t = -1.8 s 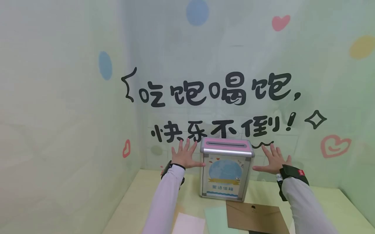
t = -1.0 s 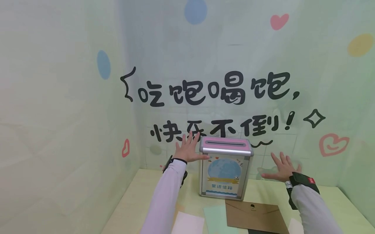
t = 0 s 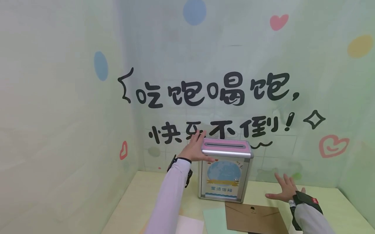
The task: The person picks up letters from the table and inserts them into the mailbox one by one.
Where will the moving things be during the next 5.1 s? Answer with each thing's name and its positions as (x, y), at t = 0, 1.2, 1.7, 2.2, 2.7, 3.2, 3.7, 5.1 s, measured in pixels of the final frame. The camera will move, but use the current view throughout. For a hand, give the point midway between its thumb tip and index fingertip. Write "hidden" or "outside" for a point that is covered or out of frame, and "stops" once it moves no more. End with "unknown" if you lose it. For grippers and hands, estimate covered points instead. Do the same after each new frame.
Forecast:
right hand: (265, 182) (260, 188) (261, 193) (262, 194) (258, 197) (255, 200) (256, 205) (255, 210)

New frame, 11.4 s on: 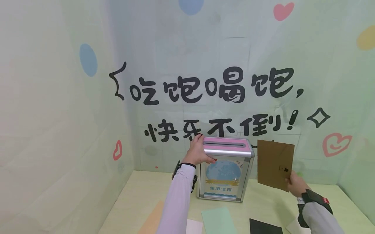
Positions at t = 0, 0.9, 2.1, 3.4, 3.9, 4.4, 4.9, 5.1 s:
brown kraft envelope: (275, 165) (278, 156) (278, 143) (277, 122) (278, 117) (271, 113) (263, 111) (260, 110)
right hand: (280, 172) (281, 168) (281, 156) (279, 136) (280, 132) (274, 128) (265, 125) (262, 124)

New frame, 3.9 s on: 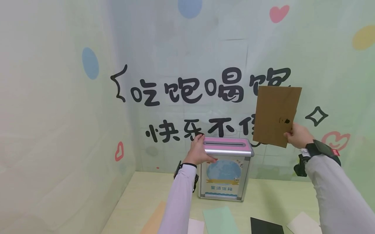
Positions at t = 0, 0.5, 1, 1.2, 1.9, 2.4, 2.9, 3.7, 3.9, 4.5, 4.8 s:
brown kraft envelope: (276, 116) (269, 112) (261, 110) (259, 109) (249, 109) (244, 109) (239, 109) (235, 113) (233, 113) (232, 116) (231, 117)
right hand: (278, 130) (272, 126) (263, 124) (260, 123) (252, 123) (247, 123) (243, 123) (239, 125) (238, 126) stops

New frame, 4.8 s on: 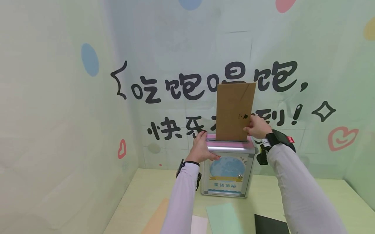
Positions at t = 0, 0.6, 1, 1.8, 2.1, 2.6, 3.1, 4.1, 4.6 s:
brown kraft envelope: (234, 114) (233, 118) (231, 120) (226, 123) (225, 124) (223, 127) (220, 131) hidden hidden
right hand: (239, 125) (238, 128) (237, 130) (236, 132) (236, 133) (236, 135) (235, 137) (234, 137) (237, 137)

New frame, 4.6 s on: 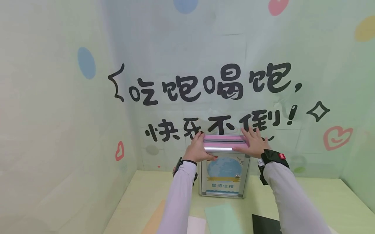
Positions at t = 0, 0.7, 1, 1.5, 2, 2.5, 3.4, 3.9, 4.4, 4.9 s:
peach envelope: (157, 218) (157, 218) (157, 218) (157, 218) (157, 218) (157, 218) outside outside (156, 233) (153, 226)

